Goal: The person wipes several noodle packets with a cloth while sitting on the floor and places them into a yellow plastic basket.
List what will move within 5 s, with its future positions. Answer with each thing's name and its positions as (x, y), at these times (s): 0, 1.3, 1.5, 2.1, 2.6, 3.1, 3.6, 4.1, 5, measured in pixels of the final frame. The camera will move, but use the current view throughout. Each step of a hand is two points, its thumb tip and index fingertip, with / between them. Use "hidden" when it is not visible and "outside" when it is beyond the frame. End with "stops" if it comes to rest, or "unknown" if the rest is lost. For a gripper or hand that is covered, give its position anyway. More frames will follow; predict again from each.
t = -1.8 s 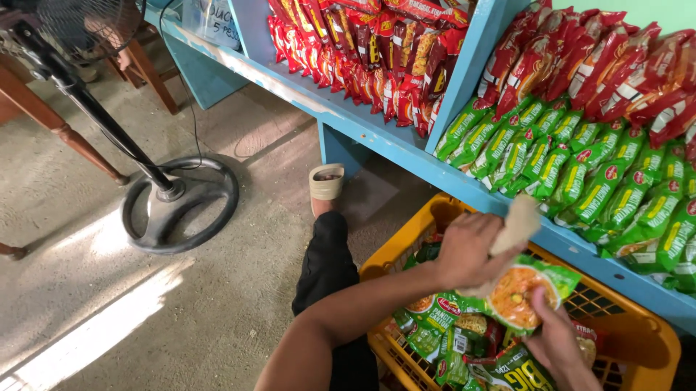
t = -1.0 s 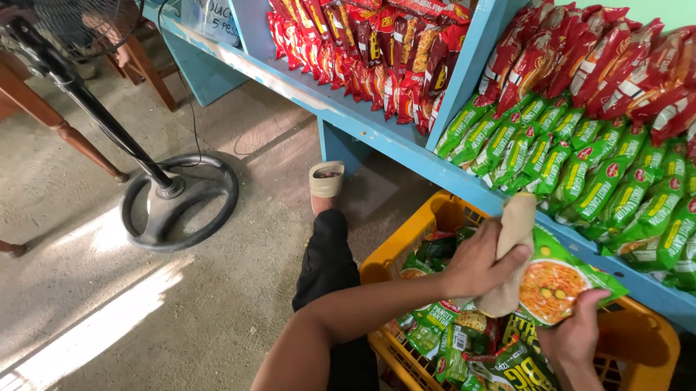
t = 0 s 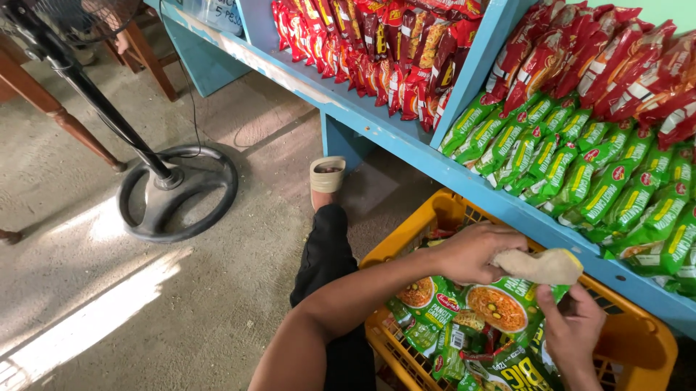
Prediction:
green Pancit Canton noodle packet: (515, 303) (521, 288) (514, 283) (507, 262) (530, 285) (544, 285) (519, 306) (546, 297) (515, 314)
beige cloth with yellow trim: (537, 266) (515, 245) (513, 235) (573, 319) (507, 228) (514, 244) (508, 236) (495, 225) (550, 265)
left hand: (498, 274)/(518, 258) (500, 255)/(508, 235) (506, 251)/(507, 233) (544, 320)/(575, 289) (515, 244)/(503, 219) (520, 275)/(508, 264) (520, 258)/(505, 256) (493, 211)/(496, 198) (530, 275)/(538, 245)
right hand: (543, 291)/(546, 279) (569, 293)/(566, 282) (528, 305)/(531, 267) (577, 287)/(540, 271) (592, 285)/(560, 275) (651, 298)/(613, 273) (583, 287)/(546, 291) (601, 292)/(573, 286) (554, 301)/(527, 295)

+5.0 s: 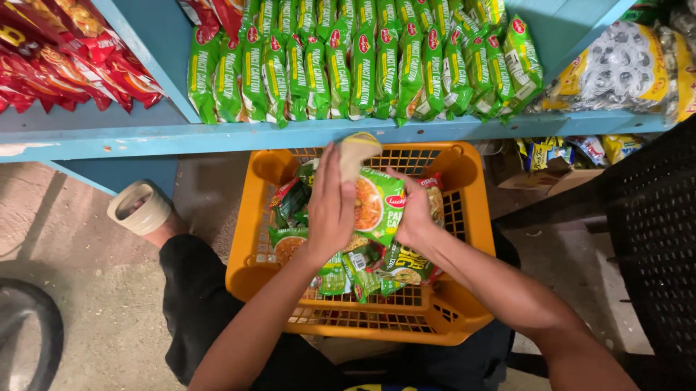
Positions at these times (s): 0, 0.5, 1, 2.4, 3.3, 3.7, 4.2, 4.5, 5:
green Pancit Canton noodle packet: (375, 204) (375, 177) (371, 203) (379, 213) (381, 180) (379, 214) (375, 181) (391, 208) (406, 191)
beige cloth with yellow trim: (356, 159) (409, 197) (343, 177) (345, 190) (408, 208) (364, 177) (404, 207) (367, 177) (383, 178)
left hand: (346, 182)/(338, 146) (412, 249)/(416, 205) (345, 177)/(343, 168) (350, 191)/(355, 166) (430, 278)/(424, 216) (366, 189)/(347, 154) (427, 276)/(411, 210) (379, 201)/(359, 163) (380, 216)/(385, 184)
right hand: (392, 173)/(375, 182) (404, 167)/(389, 170) (388, 172)/(376, 182) (386, 182)/(379, 190) (412, 179)/(398, 183) (395, 183)/(381, 188) (410, 179)/(394, 175) (405, 178)/(389, 180) (421, 163)/(409, 163)

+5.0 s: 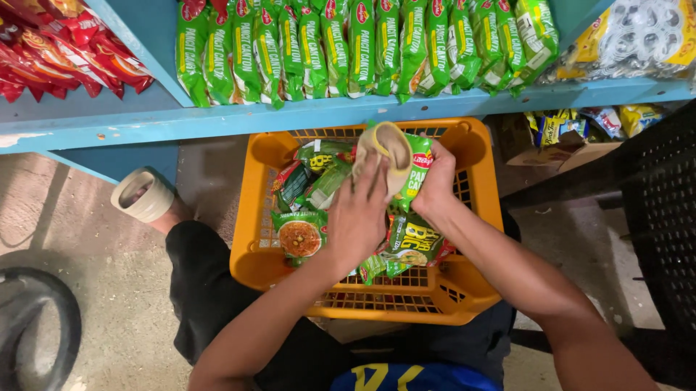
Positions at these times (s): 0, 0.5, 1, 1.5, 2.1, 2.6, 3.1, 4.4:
green Pancit Canton noodle packet: (410, 168) (394, 150) (399, 151) (398, 152) (391, 155) (387, 165) (383, 163) (377, 175)
beige cloth with yellow trim: (384, 155) (397, 174) (389, 178) (383, 172) (399, 184) (355, 168) (410, 196) (338, 162)
left hand: (382, 195)/(386, 161) (380, 213)/(395, 173) (380, 219)/(389, 176) (378, 217)/(382, 171) (385, 223)/(400, 183) (365, 212)/(357, 172) (388, 240)/(408, 193) (351, 202)/(342, 171)
right hand: (425, 139)/(412, 140) (424, 139)/(414, 145) (425, 137)/(417, 150) (423, 138)/(422, 157) (422, 139)/(412, 146) (405, 144)/(407, 158) (413, 139)/(408, 151) (402, 149)/(401, 162)

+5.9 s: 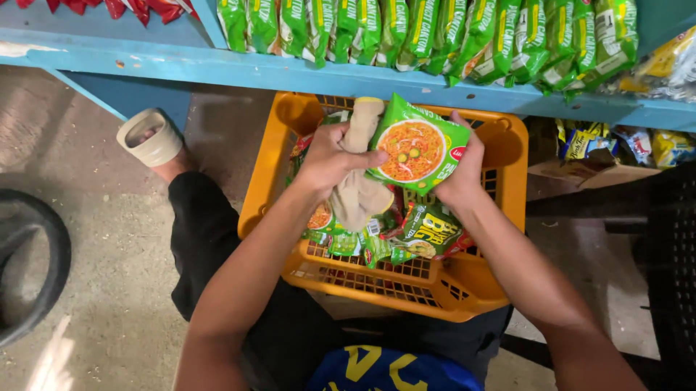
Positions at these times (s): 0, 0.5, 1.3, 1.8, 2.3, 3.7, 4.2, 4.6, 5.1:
green Pancit Canton noodle packet: (418, 147) (408, 142) (372, 134) (392, 163) (393, 168) (426, 123) (376, 126) (404, 123) (412, 127)
beige cloth with yellow trim: (359, 168) (352, 164) (415, 163) (351, 173) (354, 169) (337, 195) (318, 224) stops
left hand: (387, 160)/(374, 141) (382, 150)/(364, 136) (432, 188)/(414, 157) (360, 120)/(352, 105) (365, 121)/(350, 107) (385, 163)/(362, 125) (406, 181)/(373, 90) (405, 172)/(387, 114) (385, 176)/(381, 137)
right hand: (457, 116)/(433, 124) (450, 115)/(430, 126) (428, 130)/(400, 148) (404, 150)/(401, 175) (392, 157)/(376, 152) (476, 116)/(456, 110) (401, 179)/(396, 125) (427, 146)/(427, 126) (424, 157)/(439, 117)

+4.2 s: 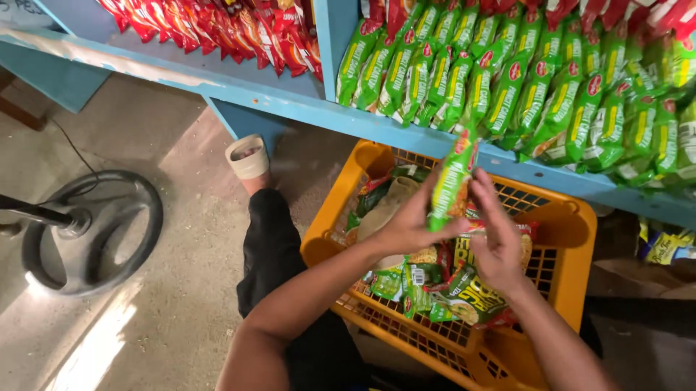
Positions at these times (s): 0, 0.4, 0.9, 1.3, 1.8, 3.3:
green Pancit Canton noodle packet: (454, 178) (477, 182) (484, 187) (469, 172) (454, 163) outside
left hand: (471, 230)/(456, 148) (471, 222)/(465, 171) (452, 221)/(455, 188) (435, 187)/(436, 176) (424, 198)/(419, 170) outside
right hand: (466, 227)/(472, 181) (493, 208)/(497, 191) (489, 216)/(511, 184) (462, 216)/(469, 200) (448, 211)/(458, 197) (496, 103)/(513, 64)

